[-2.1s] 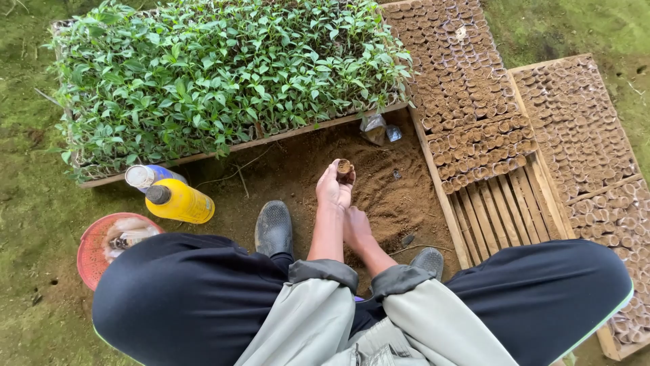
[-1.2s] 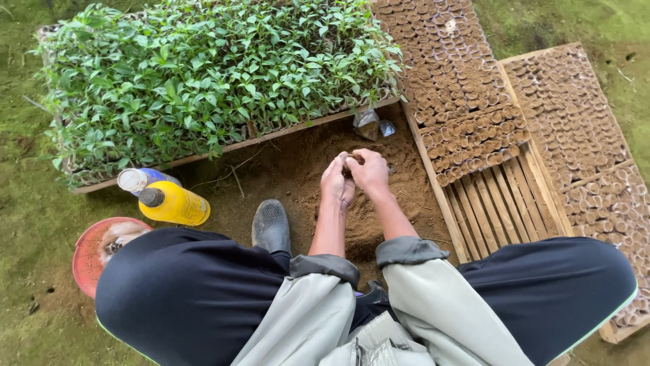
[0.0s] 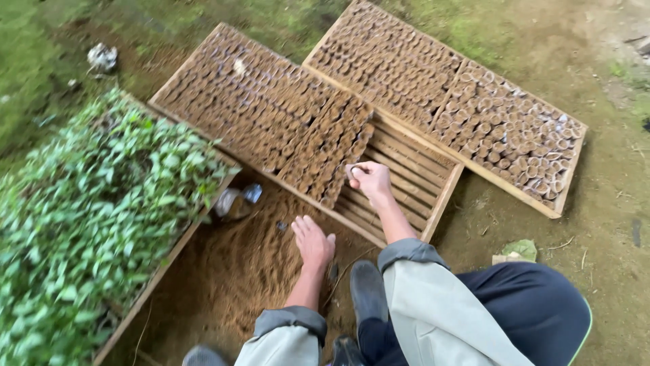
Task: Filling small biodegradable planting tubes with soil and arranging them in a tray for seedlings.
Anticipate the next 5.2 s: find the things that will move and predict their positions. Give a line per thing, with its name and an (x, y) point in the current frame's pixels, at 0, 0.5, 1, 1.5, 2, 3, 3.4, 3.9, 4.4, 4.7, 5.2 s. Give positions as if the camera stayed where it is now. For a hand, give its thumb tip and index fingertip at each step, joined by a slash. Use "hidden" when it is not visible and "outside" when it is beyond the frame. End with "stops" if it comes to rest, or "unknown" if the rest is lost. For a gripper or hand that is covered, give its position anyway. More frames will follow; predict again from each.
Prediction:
small soil-filled planting tube: (351, 172) (381, 118) (375, 122) (373, 123) (373, 123) hidden hidden hidden hidden hidden hidden
small translucent planting tube: (253, 192) (253, 192) (253, 192) (253, 192) (253, 192) (253, 192) (253, 192) (259, 194) (248, 252) (255, 270) (255, 283)
left hand: (334, 237)/(305, 218) (338, 237)/(303, 219) (341, 239)/(306, 223) (341, 239)/(305, 223) (342, 240)/(306, 224) (341, 231)/(312, 209) (274, 234)/(277, 242) (251, 268)/(260, 274) (239, 253)/(244, 254) (250, 265)/(247, 266) (244, 272)/(245, 271)
right hand: (353, 170)/(352, 166) (383, 121)/(379, 118) (375, 122)/(372, 121) (373, 124)/(370, 121) (372, 124)/(370, 119) (351, 148)/(353, 141) (275, 195)/(275, 194) (263, 199)/(262, 198) (253, 257)/(251, 255) (257, 268)/(256, 267) (254, 282)/(253, 283)

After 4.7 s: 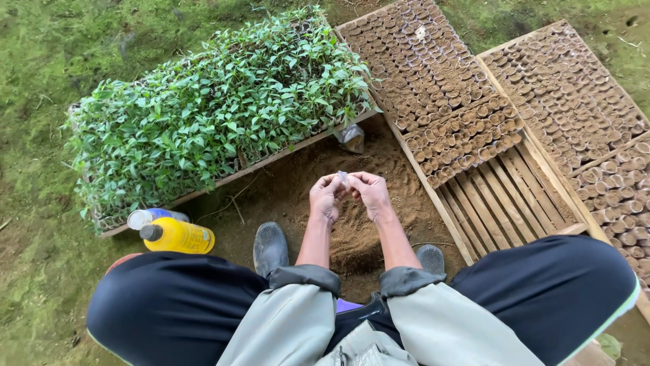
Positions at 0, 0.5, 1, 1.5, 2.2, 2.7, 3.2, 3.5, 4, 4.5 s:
small translucent planting tube: (343, 179) (337, 190) (339, 186) (340, 181) (331, 178) (333, 179) (323, 181) stops
left hand: (338, 177)/(336, 176) (331, 180)/(332, 180) (334, 184)/(336, 179) (342, 181)/(336, 178) (332, 184)/(333, 184) (334, 185)/(330, 184) (323, 185)/(324, 186) (321, 185)/(322, 186) (324, 185)/(324, 186) (329, 185)/(329, 186)
right hand: (347, 177)/(346, 177) (340, 184)/(338, 185) (341, 179)/(341, 182) (341, 179)/(339, 180) (337, 179)/(339, 181) (336, 186)/(335, 184) (338, 202)/(347, 204) (336, 230)/(338, 230) (336, 179)/(335, 177) (337, 176)/(335, 172)

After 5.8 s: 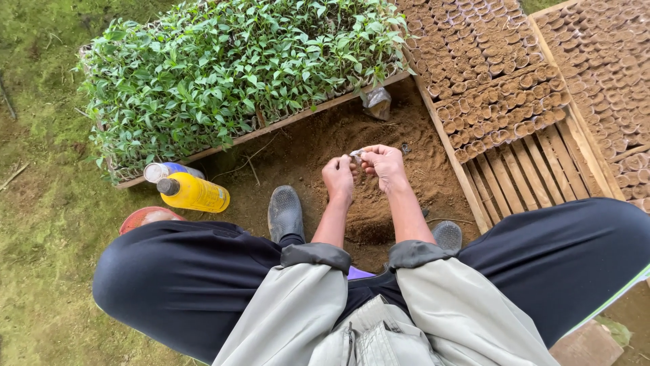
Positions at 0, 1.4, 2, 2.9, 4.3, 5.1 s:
left hand: (347, 157)/(351, 160) (348, 154)/(347, 149) (338, 150)/(341, 145) (341, 150)/(345, 143) stops
right hand: (363, 154)/(363, 151) (355, 158)/(358, 152) (358, 143)/(361, 122) (369, 156)/(370, 151) (359, 144)/(352, 137) (355, 159)/(352, 149)

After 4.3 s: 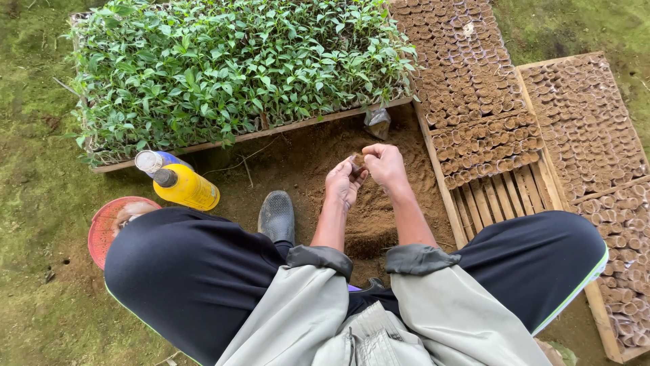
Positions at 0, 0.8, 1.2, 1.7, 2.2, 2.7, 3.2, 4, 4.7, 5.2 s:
left hand: (346, 161)/(351, 156) (346, 161)/(349, 156) (339, 159)/(343, 155) (338, 157)/(347, 151) (340, 155)/(347, 150) (341, 155)/(348, 150) (342, 155)/(349, 149) (331, 160)/(340, 156) (336, 155)/(341, 151) (341, 155)/(346, 152)
right hand: (367, 160)/(361, 153) (358, 173)/(356, 163) (366, 168)/(367, 163) (350, 216)/(348, 215) (371, 158)/(369, 153) (366, 155)/(361, 149) (357, 155)/(361, 151) (346, 216)/(348, 220) (352, 157)/(349, 151) (351, 156)/(358, 153)

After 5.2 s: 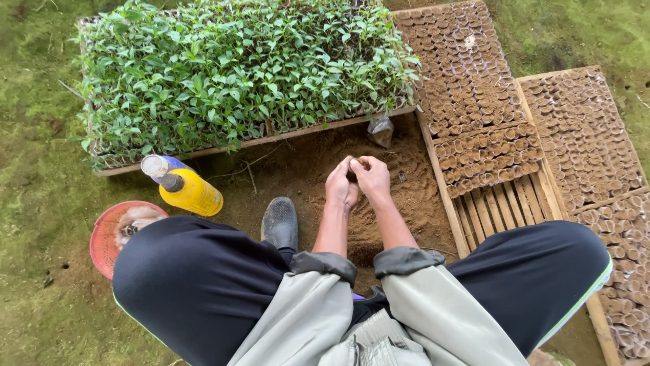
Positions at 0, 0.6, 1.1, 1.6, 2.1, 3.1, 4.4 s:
small translucent planting tube: (352, 170) (350, 170) (352, 170) (355, 172) (375, 176) (505, 186) (540, 172)
left hand: (343, 159)/(348, 156) (337, 161)/(342, 158) (341, 158)/(344, 155) (345, 162)/(350, 157) (370, 166)/(371, 163) (419, 185)/(414, 165) (425, 179)/(417, 160)
right hand: (353, 160)/(360, 158) (344, 219)/(346, 223) (355, 163)/(359, 156) (354, 165)/(365, 160) (385, 167)/(392, 165) (510, 186)/(513, 182) (538, 172)/(538, 173)

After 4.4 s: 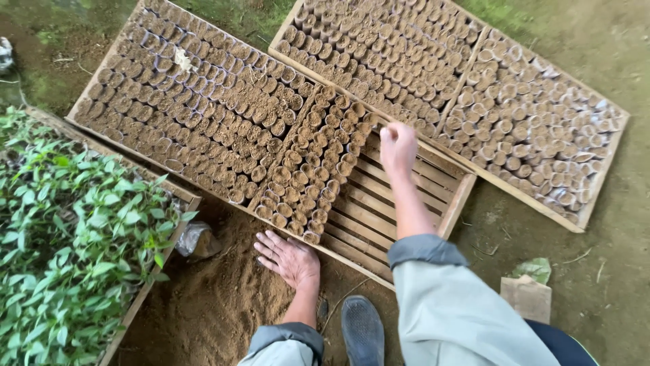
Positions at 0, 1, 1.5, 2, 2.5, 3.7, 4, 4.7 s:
small translucent planting tube: hidden hidden hidden hidden (207, 285) (205, 332) (197, 338) (198, 338)
flat translucent planting sleeve: hidden hidden hidden hidden hidden (220, 245) (232, 235) (232, 235)
left hand: (290, 240)/(266, 231) (177, 340)/(208, 309) (194, 330)/(204, 324) (189, 333)/(197, 326) (195, 324)/(202, 316) (184, 331)/(203, 344) (183, 328)/(202, 339) (198, 329)/(201, 329)
right hand: (380, 129)/(381, 128) (227, 300)/(236, 279) (216, 232)/(216, 226) (205, 227)/(205, 227) (213, 277)/(214, 267) (231, 242)/(238, 238) (199, 344)/(193, 331) (196, 347)/(198, 340)

